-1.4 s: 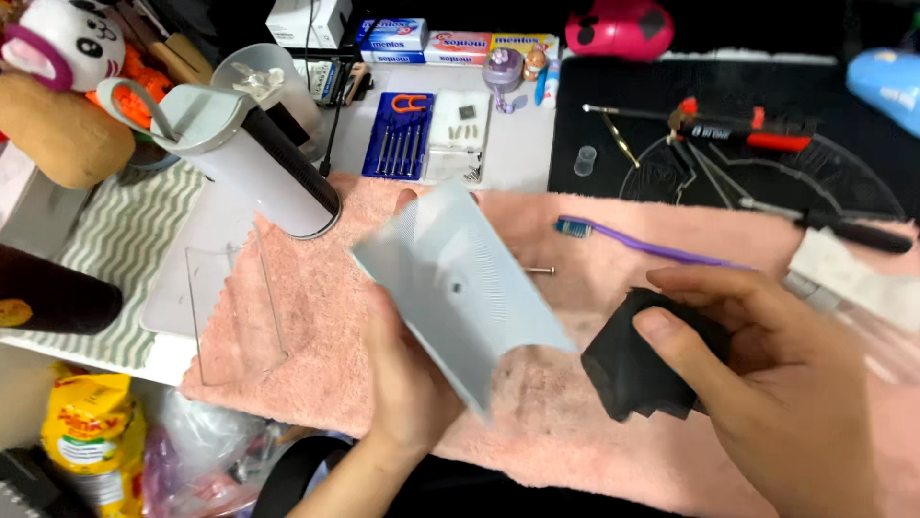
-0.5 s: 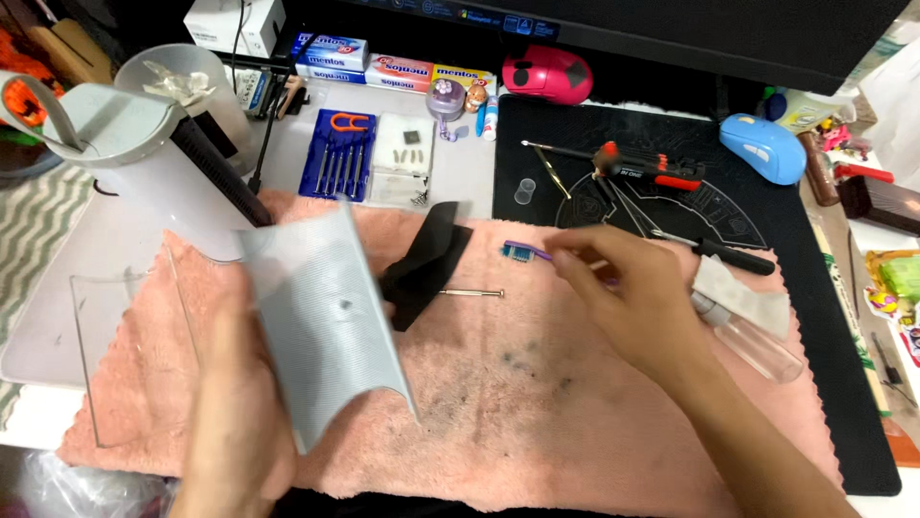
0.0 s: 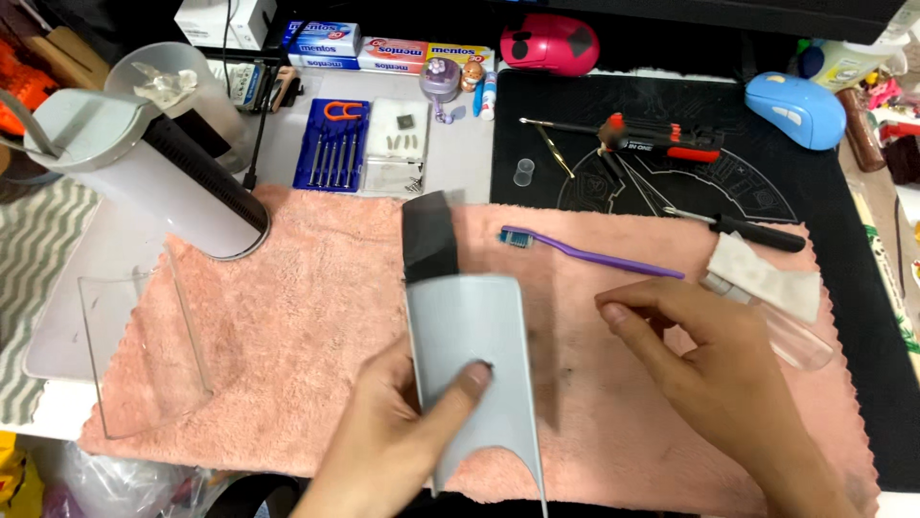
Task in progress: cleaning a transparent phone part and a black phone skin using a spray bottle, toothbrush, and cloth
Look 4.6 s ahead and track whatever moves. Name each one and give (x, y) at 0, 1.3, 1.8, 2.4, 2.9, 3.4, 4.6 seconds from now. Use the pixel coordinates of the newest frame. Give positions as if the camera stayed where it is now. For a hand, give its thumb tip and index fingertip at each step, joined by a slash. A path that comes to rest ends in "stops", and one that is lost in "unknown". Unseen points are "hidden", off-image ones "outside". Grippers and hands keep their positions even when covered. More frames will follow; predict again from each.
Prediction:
light gray curved perforated cover: (474, 371) (362, 346) (461, 425) (421, 392) (439, 381) (491, 370) (513, 371)
black flexible sheet: (430, 242) (430, 242) (339, 270) (335, 277) stops
left hand: (485, 373)/(490, 347) (368, 340)/(362, 326) (437, 413)/(447, 426) (425, 389)/(434, 362) (458, 377)/(457, 367) (500, 364)/(497, 353) (454, 345)/(498, 344)
right hand: (614, 316)/(601, 308) (460, 306)/(434, 262) (366, 225)/(345, 223) (575, 256)/(567, 242) (597, 262)/(585, 246) (584, 277)/(580, 258) (579, 277)/(577, 261)

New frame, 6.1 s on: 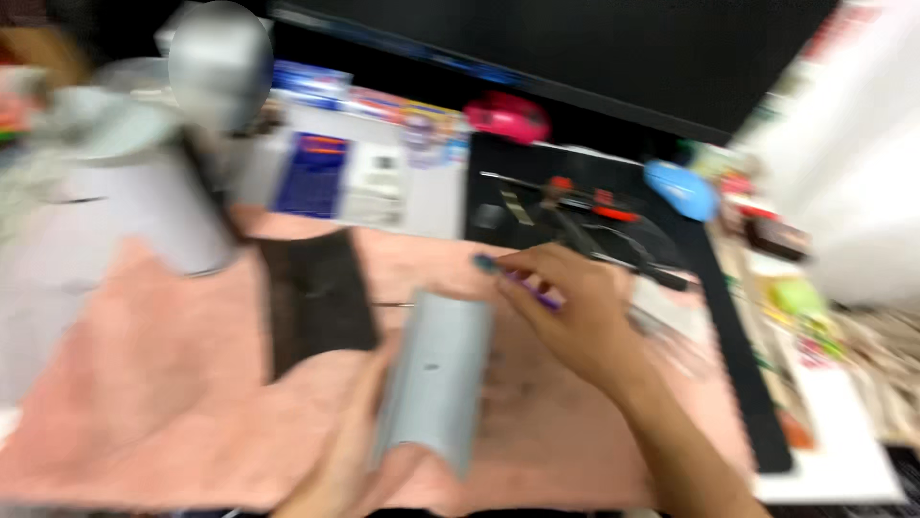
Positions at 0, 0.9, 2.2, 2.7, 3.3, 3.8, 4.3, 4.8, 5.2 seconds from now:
light gray curved perforated cover: (436, 374) (490, 380) (474, 386) (461, 376) (454, 373) (449, 371) (463, 384) (434, 368) (434, 377)
purple toothbrush: (523, 283) (545, 297) (545, 297) (545, 297) (545, 297) (545, 297) (545, 297) (538, 350) (530, 324)
small clear spray bottle: (676, 345) (689, 404) (531, 505) (527, 490) (544, 477) (671, 334) (662, 359) stops
left hand: (433, 371)/(429, 322) (453, 343)/(524, 391) (446, 345)/(498, 349) (423, 322)/(485, 355) (409, 321)/(468, 343) (405, 316)/(466, 334) (452, 331)/(494, 357) (434, 322)/(467, 337) (442, 334)/(471, 330)
right hand: (516, 285)/(509, 268) (694, 390)/(656, 320) (534, 482)/(492, 448) (512, 481)/(478, 436) (513, 482)/(492, 432) (644, 344)/(650, 292) (557, 322)/(558, 290) (555, 359)/(561, 349) (544, 327)/(550, 331)

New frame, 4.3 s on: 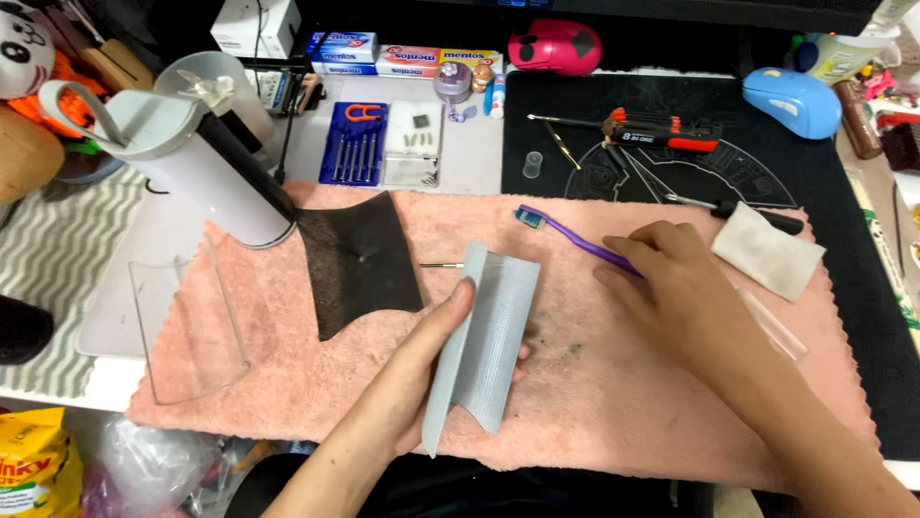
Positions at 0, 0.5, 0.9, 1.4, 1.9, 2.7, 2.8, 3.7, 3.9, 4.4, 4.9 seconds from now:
light gray curved perforated cover: (483, 340) (448, 322) (449, 331) (447, 322) (432, 302) (389, 297) (387, 294) (385, 292) (385, 290) (454, 290) (529, 321)
purple toothbrush: (586, 245) (569, 306) (558, 276) (553, 300) (523, 356) (513, 351) (535, 319) (530, 372) (540, 385) (549, 300) (596, 269)
left hand: (465, 283)/(523, 313) (444, 274)/(487, 291) (452, 286)/(492, 284) (446, 278)/(484, 290) (411, 252)/(463, 278) (298, 296)/(392, 238) (278, 307)/(388, 235) (255, 326)/(365, 223) (262, 324)/(367, 226) (355, 318)/(425, 246) (441, 286)/(510, 269)
right hand: (605, 277)/(609, 240) (589, 316)/(595, 304) (574, 279)/(581, 284) (565, 306)/(570, 304) (549, 353)/(544, 339) (544, 348)/(542, 345) (553, 335)/(553, 337) (554, 370)/(551, 370) (568, 374)/(563, 371) (562, 324)/(545, 303) (617, 286)/(594, 255)

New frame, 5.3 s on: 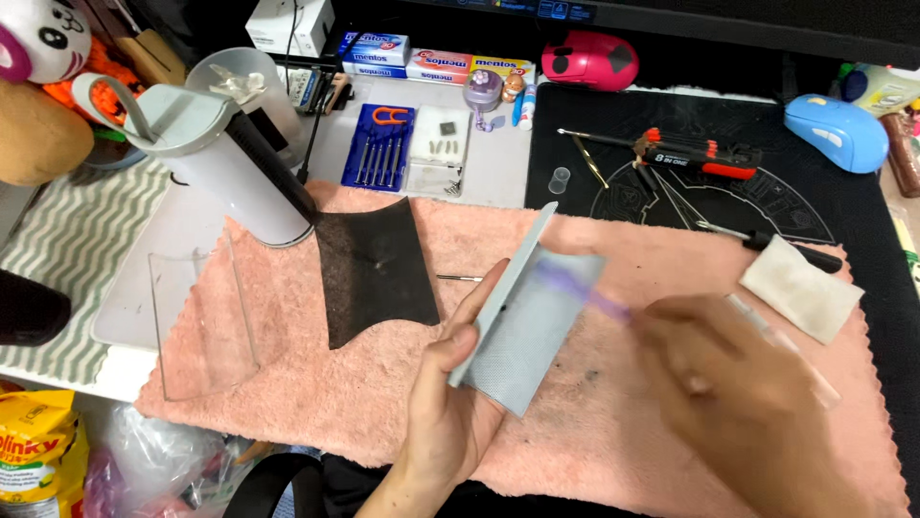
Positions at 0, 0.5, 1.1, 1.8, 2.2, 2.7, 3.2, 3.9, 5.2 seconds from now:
light gray curved perforated cover: (526, 314) (521, 310) (503, 305) (462, 301) (450, 305) (475, 311) (476, 315) (482, 320) (502, 383)
purple toothbrush: (621, 312) (599, 352) (570, 395) (562, 385) (599, 344) (578, 365) (553, 365) (543, 352) (619, 388)
left hand: (468, 325)/(504, 267) (486, 349)/(493, 269) (466, 351)/(480, 266) (391, 317)/(447, 271) (355, 326)/(421, 250) (390, 328)/(441, 267) (394, 332)/(447, 268) (404, 338)/(453, 284) (458, 285)/(522, 280)
right hand: (642, 346)/(637, 335) (629, 374)/(617, 363) (608, 412)/(592, 397) (607, 421)/(592, 401) (615, 387)/(604, 371) (596, 371)/(591, 367) (580, 381)/(575, 382) (567, 380)/(541, 374) (657, 418)/(647, 397)

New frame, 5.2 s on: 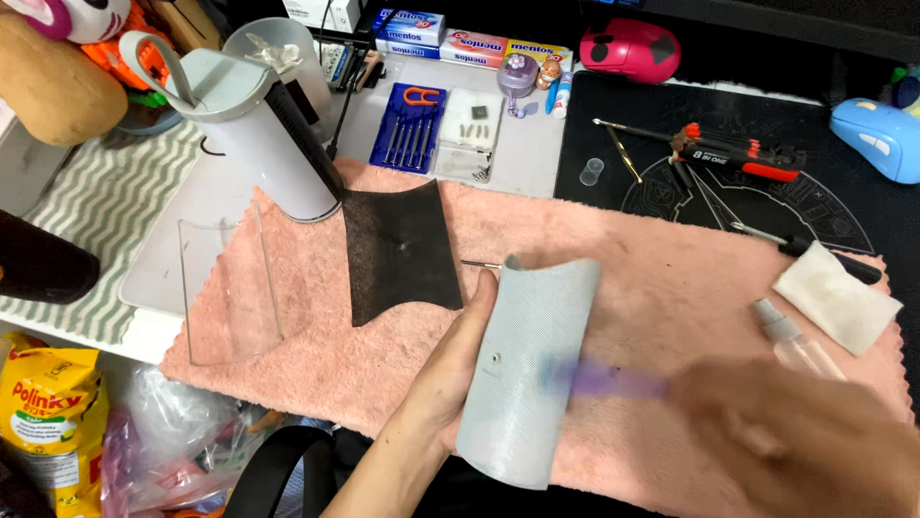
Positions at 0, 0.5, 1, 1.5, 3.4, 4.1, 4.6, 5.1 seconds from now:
light gray curved perforated cover: (529, 371) (522, 372) (532, 354) (537, 379) (485, 346) (509, 365) (497, 371) (482, 367)
purple toothbrush: (647, 384) (646, 425) (671, 354) (671, 354) (671, 354) (687, 325) (606, 326) (550, 414)
small clear spray bottle: (798, 348) (798, 348) (830, 347) (725, 479) hidden hidden hidden (774, 379)
left hand: (490, 270)/(554, 269) (479, 275)/(534, 291) (479, 261)/(577, 264) (513, 267)/(581, 255) (444, 227)/(561, 260) (499, 269)/(549, 261) (485, 272)/(536, 270) (459, 263)/(520, 272)
right hand: (691, 417)/(681, 395) (704, 415)/(692, 417) (776, 345)/(787, 313) (664, 418)/(666, 386) (736, 369)/(719, 302) (693, 350)/(684, 331) (640, 369)/(626, 347) (592, 466)/(557, 433)

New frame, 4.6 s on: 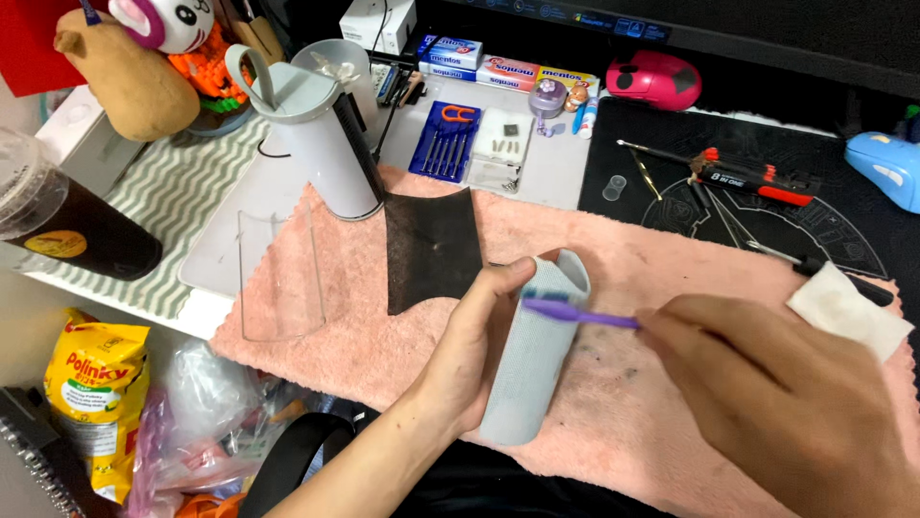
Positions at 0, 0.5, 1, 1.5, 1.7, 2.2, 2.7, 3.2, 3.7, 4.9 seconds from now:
light gray curved perforated cover: (533, 353) (520, 348) (520, 358) (520, 353) (513, 357) (478, 339) (374, 380) (386, 422) (400, 378) (514, 340)
purple toothbrush: (632, 322) (576, 403) (575, 419) (588, 392) (645, 281) (629, 298) (629, 321) (668, 338) stops
folded white cloth: (851, 309) (851, 309) (851, 309) (851, 309) (851, 309) (851, 309) (851, 309) (851, 309) (851, 309) (520, 397)
left hand: (529, 262)/(572, 266) (506, 253)/(558, 267) (485, 244)/(580, 279) (494, 240)/(589, 254) (471, 235)/(570, 232) (458, 249)/(538, 236) (327, 306)/(414, 294) (344, 347)/(444, 350) (367, 333)/(446, 366) (490, 283)/(564, 292)
right hand: (664, 360)/(651, 341) (615, 452)/(582, 420) (627, 412)/(596, 399) (649, 390)/(629, 393) (650, 289)/(648, 285) (648, 353)/(641, 354) (638, 322)/(643, 308) (460, 268)/(462, 260) (845, 324)/(873, 311) (539, 426)/(500, 341)

